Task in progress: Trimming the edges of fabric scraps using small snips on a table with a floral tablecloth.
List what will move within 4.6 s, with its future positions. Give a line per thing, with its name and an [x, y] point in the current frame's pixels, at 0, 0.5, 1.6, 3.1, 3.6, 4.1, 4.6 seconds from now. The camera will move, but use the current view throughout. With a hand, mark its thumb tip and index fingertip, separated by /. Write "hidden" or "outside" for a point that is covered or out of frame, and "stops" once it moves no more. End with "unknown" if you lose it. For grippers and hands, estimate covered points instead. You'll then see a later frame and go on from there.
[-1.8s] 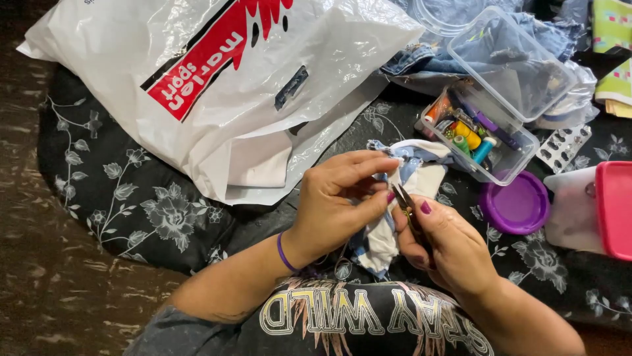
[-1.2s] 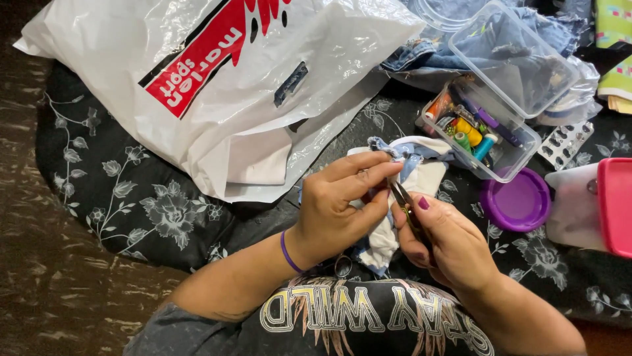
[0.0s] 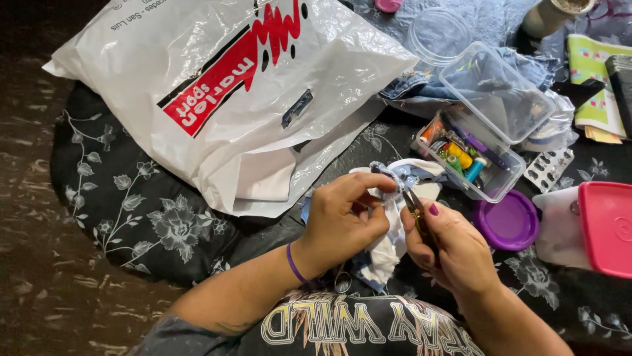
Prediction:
small thread snips: [418, 216] [413, 218] [438, 200] [443, 196] [455, 190] [459, 188] [455, 215]
white fabric piece with blue trim: [393, 216] [388, 226] [394, 226] [399, 229] [399, 225] [407, 220] [399, 222]
left hand: [375, 209]/[394, 189] [382, 210]/[399, 177] [394, 200]/[397, 194] [390, 210]/[389, 210] [393, 195]/[396, 190] [416, 253]/[415, 239] [407, 232]/[399, 214]
right hand: [427, 204]/[404, 229] [430, 196]/[394, 237] [408, 205]/[415, 206] [415, 196]/[412, 207] [428, 183]/[425, 191] [425, 198]/[432, 194] [410, 215]/[423, 209]

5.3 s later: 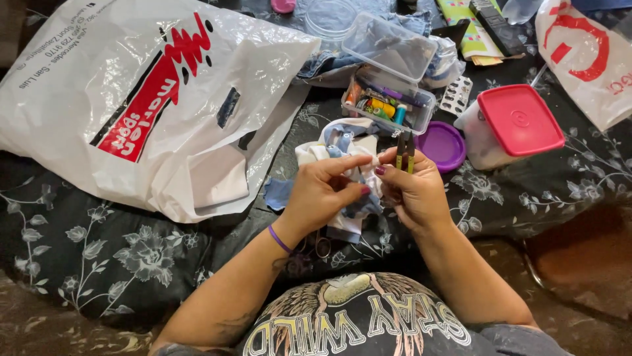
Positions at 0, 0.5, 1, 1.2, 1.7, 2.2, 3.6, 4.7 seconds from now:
small thread snips: [405, 155] [404, 169] [409, 167] [389, 193] [377, 194] [398, 170] [383, 194] [380, 191]
white fabric piece with blue trim: [348, 166] [350, 163] [353, 158] [347, 159] [346, 158] [340, 156] stops
left hand: [364, 187]/[369, 157] [370, 188]/[373, 167] [367, 187]/[372, 158] [364, 185]/[368, 155] [362, 186]/[367, 156] [360, 189]/[367, 159] [363, 200]/[373, 169] [361, 198]/[371, 168]
right hand: [375, 170]/[384, 163] [374, 182]/[381, 174] [399, 164]/[388, 170] [399, 180]/[376, 197] [384, 181]/[370, 205] [393, 171]/[384, 183] [388, 180]/[381, 207] [382, 178]/[376, 206]

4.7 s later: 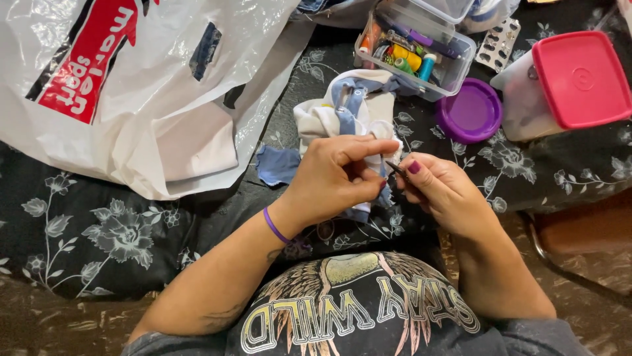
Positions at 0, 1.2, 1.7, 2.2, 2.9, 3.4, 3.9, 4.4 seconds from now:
left hand: [375, 179]/[391, 142] [375, 178]/[395, 142] [376, 178]/[395, 135] [375, 178]/[399, 135] stops

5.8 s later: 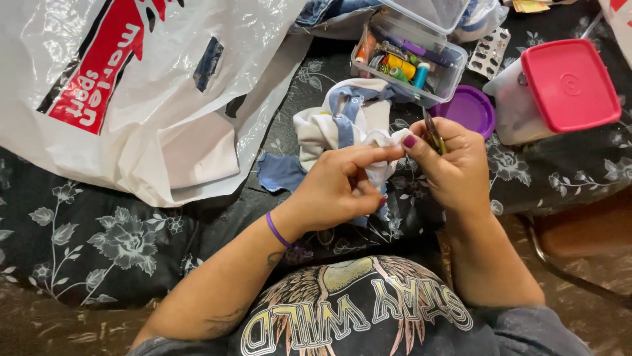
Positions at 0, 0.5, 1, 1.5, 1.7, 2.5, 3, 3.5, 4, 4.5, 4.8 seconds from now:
small thread snips: [433, 134] [411, 169] [403, 172] [400, 172] [403, 172] [399, 171] [403, 172] [399, 170] stops
left hand: [378, 196]/[398, 154] [375, 192]/[398, 143] [375, 195]/[398, 146] [375, 194]/[402, 145] [376, 196]/[404, 144] [375, 196]/[405, 143] [375, 197]/[406, 143] [375, 197]/[406, 141] stops
right hand: [403, 133]/[407, 136] [420, 158]/[406, 188] [408, 157]/[401, 191] [406, 160]/[403, 193] [410, 159]/[405, 193] [406, 161]/[403, 193] [410, 160]/[405, 194] [408, 163]/[404, 194] [410, 165]/[403, 181] [407, 165]/[403, 178] [405, 164]/[400, 178]

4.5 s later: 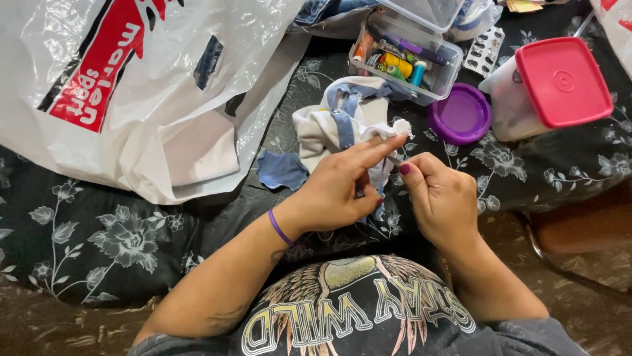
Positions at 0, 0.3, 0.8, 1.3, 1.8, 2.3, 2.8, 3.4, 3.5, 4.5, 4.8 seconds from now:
small thread snips: [398, 165] [397, 164] [398, 163] [397, 163] [398, 164] [399, 164] [399, 164] [397, 165] [396, 165] [433, 134] [432, 127]
right hand: [407, 161]/[403, 175] [406, 161]/[400, 174] [411, 161]/[394, 177] [408, 162]/[398, 176] [411, 165]/[397, 177] [410, 165]/[402, 177] [410, 164]/[400, 174] [407, 163]/[400, 172] [402, 164]/[396, 173] [398, 138]/[410, 140] [399, 135]/[409, 135]

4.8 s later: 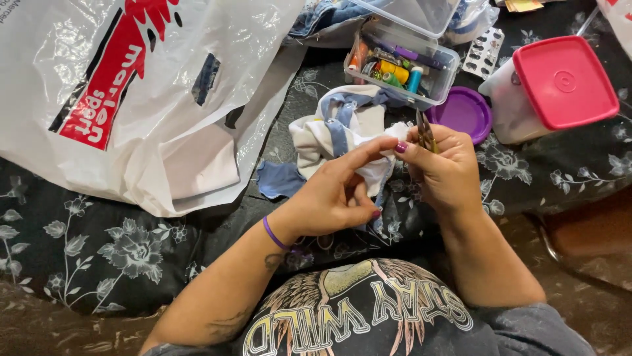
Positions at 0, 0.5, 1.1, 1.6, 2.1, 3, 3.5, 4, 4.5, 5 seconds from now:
small thread snips: [426, 133] [426, 129] [404, 175] [404, 176] [400, 175] [398, 173] [398, 172] [397, 173] [396, 170] [430, 167]
left hand: [375, 210]/[393, 140] [380, 213]/[399, 146] [383, 219]/[396, 148] [381, 218]/[396, 150] [382, 220]/[396, 149] [379, 218]/[398, 147] [377, 218]/[399, 146] [376, 218]/[400, 146] [374, 220]/[400, 146] [374, 224]/[401, 147]
right hand: [393, 142]/[403, 142] [415, 134]/[406, 144] [414, 160]/[407, 194] [411, 159]/[406, 194] [403, 159]/[403, 192] [402, 160]/[403, 190] [402, 163]/[405, 193] [402, 164]/[405, 194] [401, 165]/[409, 197] [404, 169]/[407, 178]

